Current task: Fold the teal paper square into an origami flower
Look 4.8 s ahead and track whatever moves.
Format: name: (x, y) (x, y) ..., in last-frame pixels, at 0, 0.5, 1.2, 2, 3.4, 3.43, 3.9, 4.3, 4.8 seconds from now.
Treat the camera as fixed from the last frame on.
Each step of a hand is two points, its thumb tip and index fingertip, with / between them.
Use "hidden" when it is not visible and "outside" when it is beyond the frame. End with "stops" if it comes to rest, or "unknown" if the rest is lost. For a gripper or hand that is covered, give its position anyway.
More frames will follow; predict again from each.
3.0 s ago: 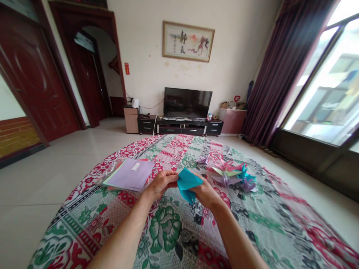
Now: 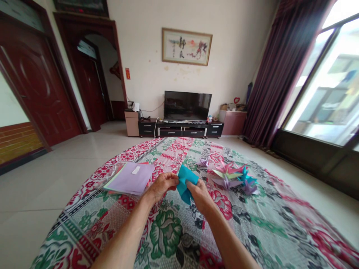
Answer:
teal origami paper: (186, 182) (185, 178) (188, 182) (184, 180) (186, 179) (186, 179) (185, 173) stops
left hand: (181, 182)/(179, 180) (179, 178)/(178, 179) (181, 181)/(182, 178) (178, 180)/(180, 178) (180, 179)/(177, 173) (179, 178)/(176, 173) (176, 174)/(178, 172) (176, 173)/(179, 172) (182, 175)/(180, 171)
right hand: (186, 182)/(188, 186) (185, 178)/(186, 183) (184, 178)/(187, 183) (183, 181)/(184, 185) (189, 176)/(186, 179) (189, 175)/(186, 178) (198, 170)/(187, 175) (187, 178)/(189, 176) (188, 175)/(192, 176)

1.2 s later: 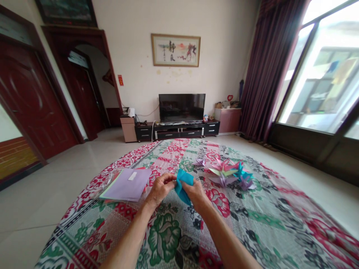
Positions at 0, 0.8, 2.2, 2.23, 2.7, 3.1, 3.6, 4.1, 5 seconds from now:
teal origami paper: (184, 183) (180, 182) (182, 180) (182, 180) (181, 175) (180, 173) (182, 173) (182, 173) (182, 170)
left hand: (177, 183)/(178, 180) (173, 182)/(175, 180) (175, 181)/(173, 176) (175, 180)/(172, 175) (172, 176)/(174, 174) (172, 175)/(174, 174) (177, 177)/(176, 172) (178, 178)/(176, 173) (178, 178)/(181, 178)
right hand: (179, 180)/(183, 185) (178, 183)/(181, 186) (184, 177)/(182, 180) (185, 176)/(182, 180) (193, 170)/(182, 176) (182, 179)/(184, 177) (184, 176)/(188, 177) stops

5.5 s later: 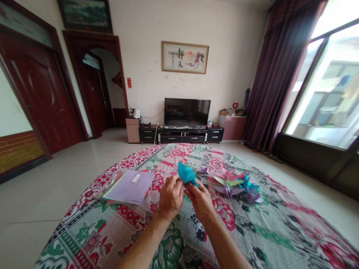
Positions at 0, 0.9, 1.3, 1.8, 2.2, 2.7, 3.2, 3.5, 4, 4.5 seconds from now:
teal origami paper: (187, 174) (185, 175) (185, 173) (191, 181) (185, 182) (185, 186) (185, 183) stops
left hand: (182, 184)/(185, 183) (184, 184)/(185, 179) (184, 185)/(188, 183) (181, 186)/(188, 180) (181, 182)/(179, 174) (184, 182)/(184, 179) (184, 183)/(182, 180) stops
right hand: (189, 184)/(191, 182) (189, 185)/(190, 183) (196, 183)/(194, 182) (193, 184)/(194, 182) (188, 188)/(190, 184) (188, 188)/(189, 185) (188, 185)/(187, 185) (190, 183)/(187, 182) (186, 187)/(187, 190) (178, 193)/(184, 186)

